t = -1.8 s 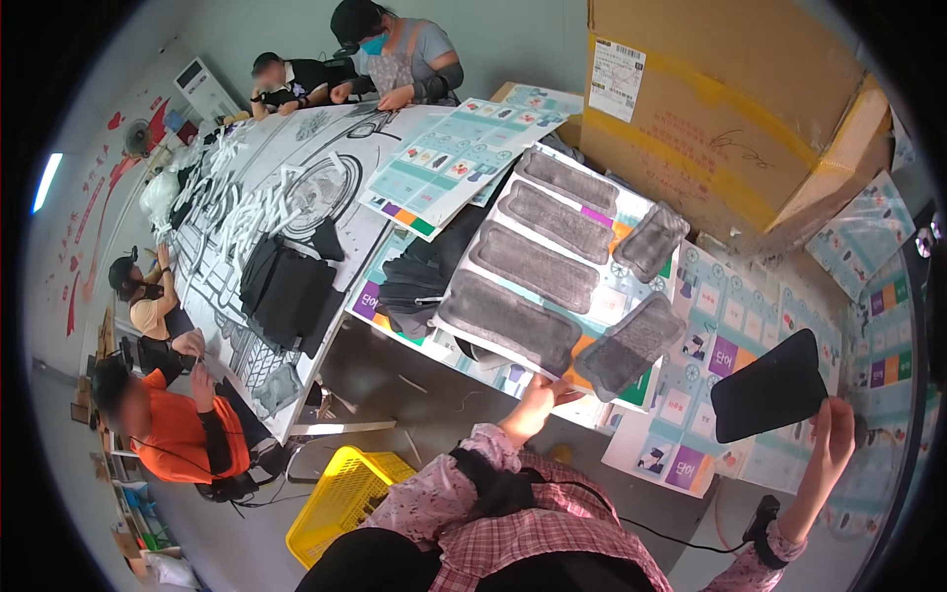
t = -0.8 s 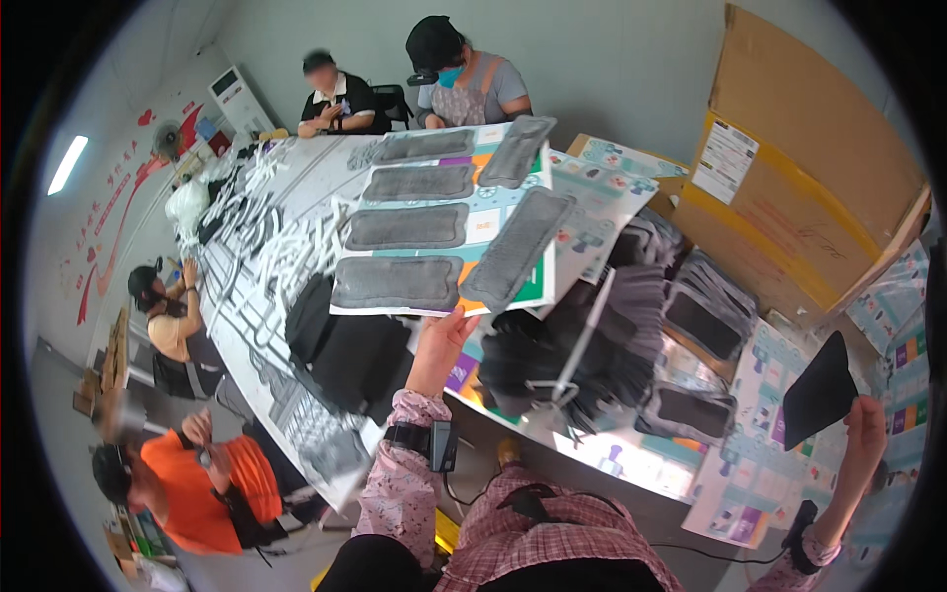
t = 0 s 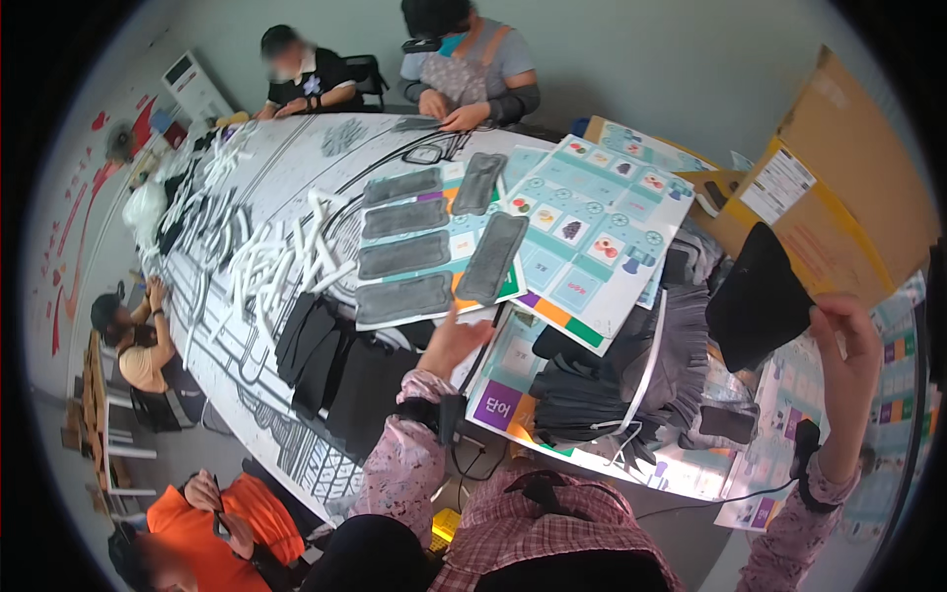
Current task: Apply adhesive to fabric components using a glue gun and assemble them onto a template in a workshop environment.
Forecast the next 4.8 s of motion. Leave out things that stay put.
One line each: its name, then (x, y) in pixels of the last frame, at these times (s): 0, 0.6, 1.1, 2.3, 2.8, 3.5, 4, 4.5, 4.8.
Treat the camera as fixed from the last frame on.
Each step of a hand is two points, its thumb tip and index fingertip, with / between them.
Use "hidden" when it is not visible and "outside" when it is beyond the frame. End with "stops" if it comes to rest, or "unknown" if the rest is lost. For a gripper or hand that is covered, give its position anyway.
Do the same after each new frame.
grey fleece pad with black back: (759, 299) (564, 287) (553, 130) (541, 200) (524, 216) hidden hidden hidden hidden
small stack of black and grey pads: (725, 423) (725, 423) (725, 423) (725, 423) (725, 423) (725, 423) (717, 417) (812, 451) (818, 492)
left hand: (456, 302)/(483, 313) (523, 284)/(556, 265) (531, 137)/(536, 115) (527, 213)/(511, 205) (517, 223)/(497, 206) (665, 344)/(681, 316) (693, 442)/(719, 390) (787, 486)/(815, 425) (831, 469)/(824, 475)
right hand: (819, 317)/(821, 310) (626, 355)/(605, 326) (700, 390)/(731, 336) (732, 460)/(754, 425) (739, 463)/(759, 430) (781, 467)/(786, 459) (787, 498)/(791, 488) (815, 461)/(817, 445) (830, 484)/(837, 464)

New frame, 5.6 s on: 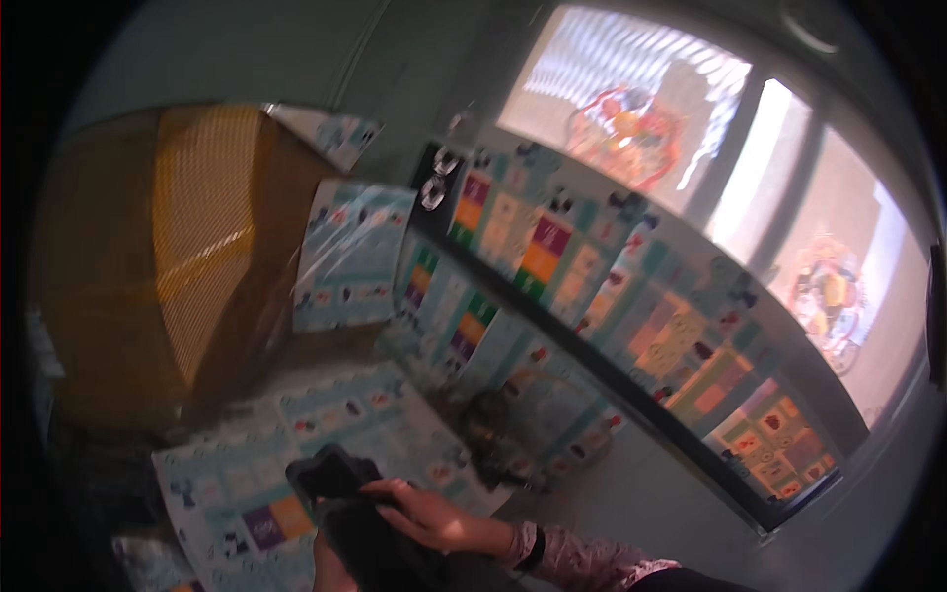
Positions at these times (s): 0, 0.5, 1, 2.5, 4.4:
small stack of black and grey pads: (355, 521) (247, 525) (298, 492) (394, 481) (355, 505)
black pad with grey border: hidden (366, 417) (354, 395) (362, 387) (362, 387)
left hand: (323, 496)/(371, 480) (191, 521)/(208, 498) (242, 474)/(252, 465) (364, 462)/(375, 468) (299, 488)/(314, 486)
right hand: (382, 514)/(366, 487) (409, 388)/(403, 385) (386, 389)/(384, 388) (386, 432)/(377, 420) (421, 392)/(415, 392)

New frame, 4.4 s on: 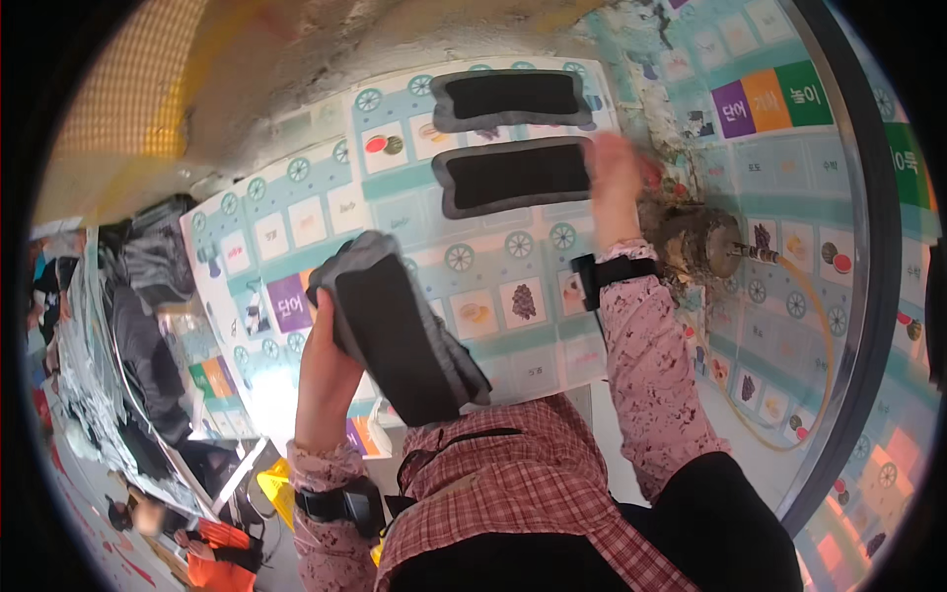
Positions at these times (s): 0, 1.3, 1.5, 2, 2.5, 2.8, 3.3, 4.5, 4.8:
small stack of black and grey pads: (400, 329) (343, 407) (454, 363) (441, 342) (411, 370) (476, 364) (489, 395) (393, 393) (377, 393)
black pad with grey border: hidden (522, 232) (519, 232) (518, 242) (519, 254) stops
left hand: (319, 293)/(355, 274) (317, 344)/(334, 323) (468, 316)/(465, 282) (449, 279)/(444, 263) (375, 316)/(380, 302) (424, 348)/(448, 340) (418, 366)/(453, 363) (395, 351)/(398, 324) (347, 376)/(376, 345)
right hand: (617, 141)/(607, 133) (573, 242)/(578, 234) (557, 238)/(575, 234) (644, 224)/(603, 203) (584, 271)/(565, 264) (505, 374)/(510, 320) (529, 378)/(509, 368) (406, 413)/(379, 389) (395, 426)/(373, 408)

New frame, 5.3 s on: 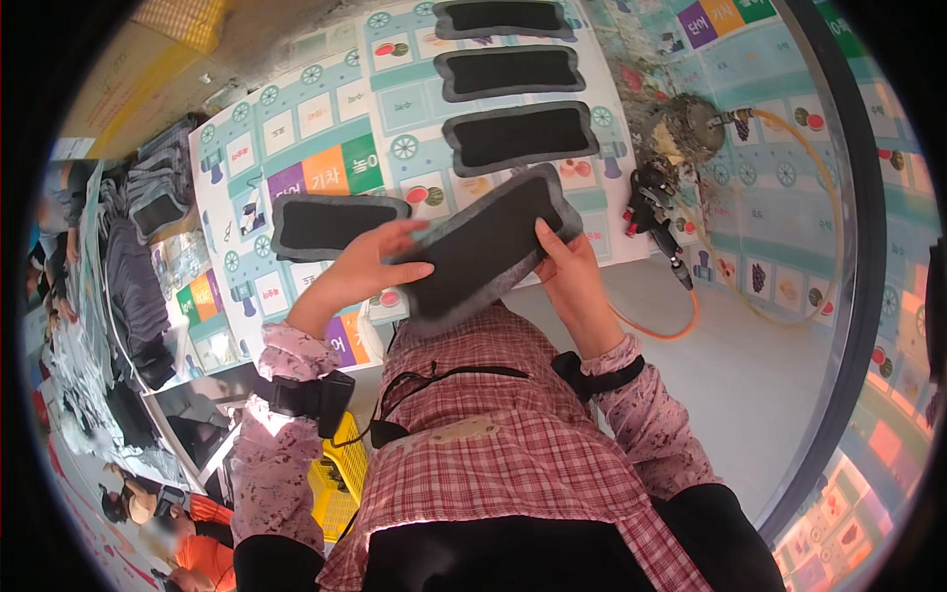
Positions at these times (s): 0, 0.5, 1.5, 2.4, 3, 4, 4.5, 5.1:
small stack of black and grey pads: (340, 226) (340, 226) (340, 226) (340, 226) (339, 230) (314, 229) (321, 226) (329, 223)
black pad with grey border: (485, 249) (535, 209) stops
black pad with grey border: hidden hidden hidden hidden hidden hidden (362, 229) (313, 143)
left hand: (427, 271)/(426, 226) (481, 213)/(468, 172) (453, 267)/(456, 258) (468, 259)/(469, 267) (370, 250)/(360, 227) (367, 246)/(355, 220) (287, 225)/(280, 208) (268, 194)/(237, 131)
right hand: (543, 223)/(540, 204) (588, 202)/(611, 180) (497, 259)/(489, 244) (500, 272)/(494, 253) (414, 220)/(411, 199) (384, 231)/(382, 189) (405, 232)/(400, 187) (315, 176)/(326, 139)

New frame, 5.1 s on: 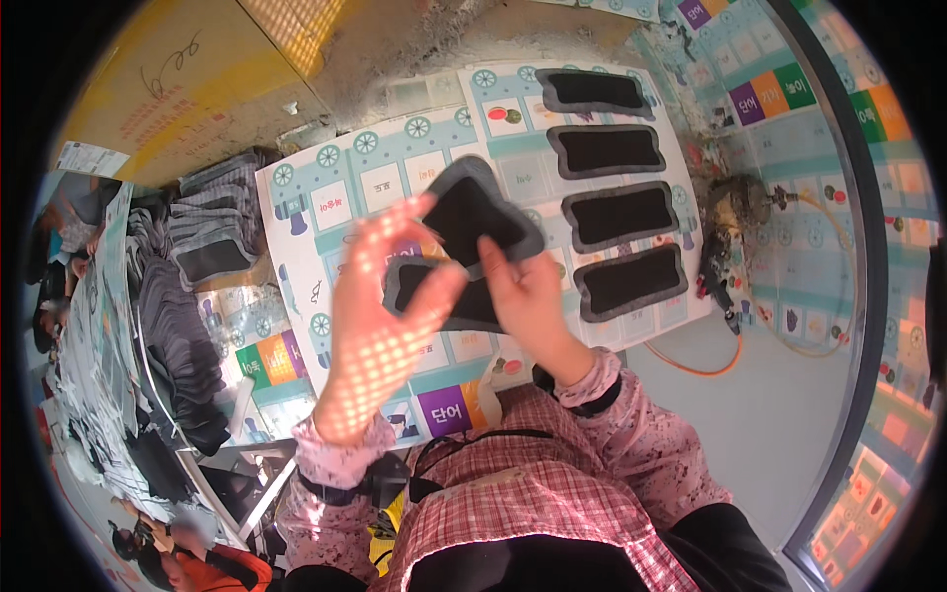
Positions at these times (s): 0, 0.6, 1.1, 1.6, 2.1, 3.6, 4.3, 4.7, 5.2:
black pad with grey border: (478, 219) (453, 147) stops
black pad with grey border: hidden hidden hidden hidden hidden (467, 294) (464, 218) stops
black pad with grey border: hidden hidden hidden hidden hidden hidden (334, 313) (356, 313) (356, 313)
left hand: (447, 275)/(400, 194) (399, 164)/(369, 135) (418, 211)/(420, 174) (514, 341)/(480, 297) (490, 327)/(469, 300) (163, 359)/(144, 349) (364, 341)/(356, 319) (417, 320)/(411, 295) (413, 318)/(404, 310)
right hand: (482, 256)/(486, 216) (516, 146)/(530, 134) (489, 215)/(490, 183) (514, 295)/(515, 283) (498, 315)/(492, 300) (517, 293)/(524, 283) (524, 198)/(542, 206) (547, 193)/(559, 182) (522, 242)/(536, 197)

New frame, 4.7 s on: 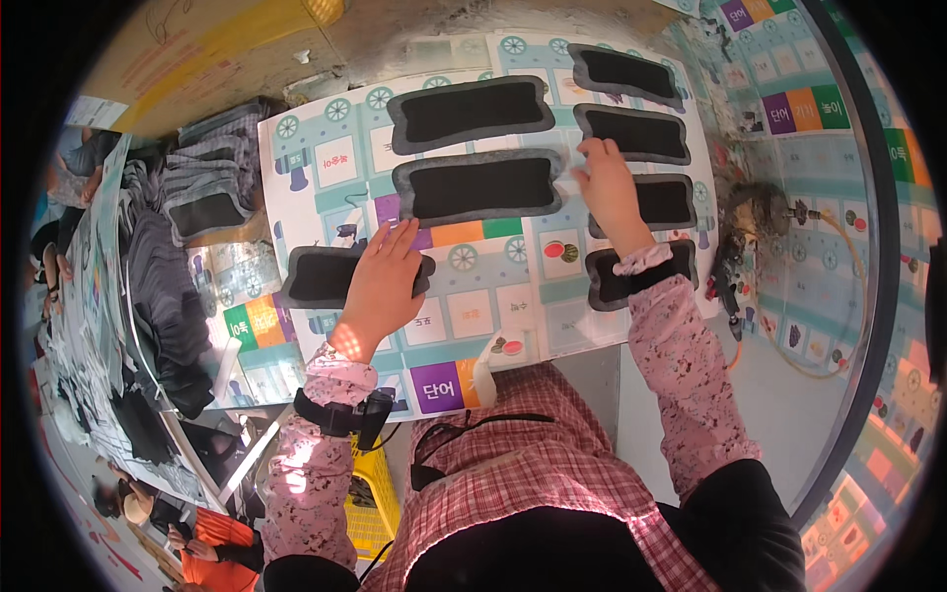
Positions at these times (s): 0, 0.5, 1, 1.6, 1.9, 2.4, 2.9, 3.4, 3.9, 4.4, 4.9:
black pad with grey border: (352, 277) (352, 277) (354, 279) (356, 291) (434, 300) (475, 281) (449, 282) stops
black pad with grey border: (207, 215) (207, 215) (207, 215) (207, 215) (207, 215) (207, 215) (207, 215) (185, 228) (199, 225) (172, 277) (222, 258)
left hand: (417, 290)/(413, 263) (413, 288)/(404, 278) (397, 299)/(393, 288) (352, 335)/(370, 323) (349, 310)/(341, 285) (418, 260)/(399, 239) (261, 199)/(224, 201) (222, 226)/(225, 231) (211, 251)/(213, 254) (215, 297)/(203, 289) (156, 297)/(189, 244)
right hand: (567, 172)/(580, 163) (536, 220)/(556, 175) (523, 197)/(538, 151) (402, 279)/(401, 280) (491, 274)/(496, 266) (543, 242)/(545, 213) (522, 275)/(524, 240) (454, 270)/(444, 233) (245, 242)/(224, 220) (209, 284)/(195, 249) (266, 238)/(287, 236)

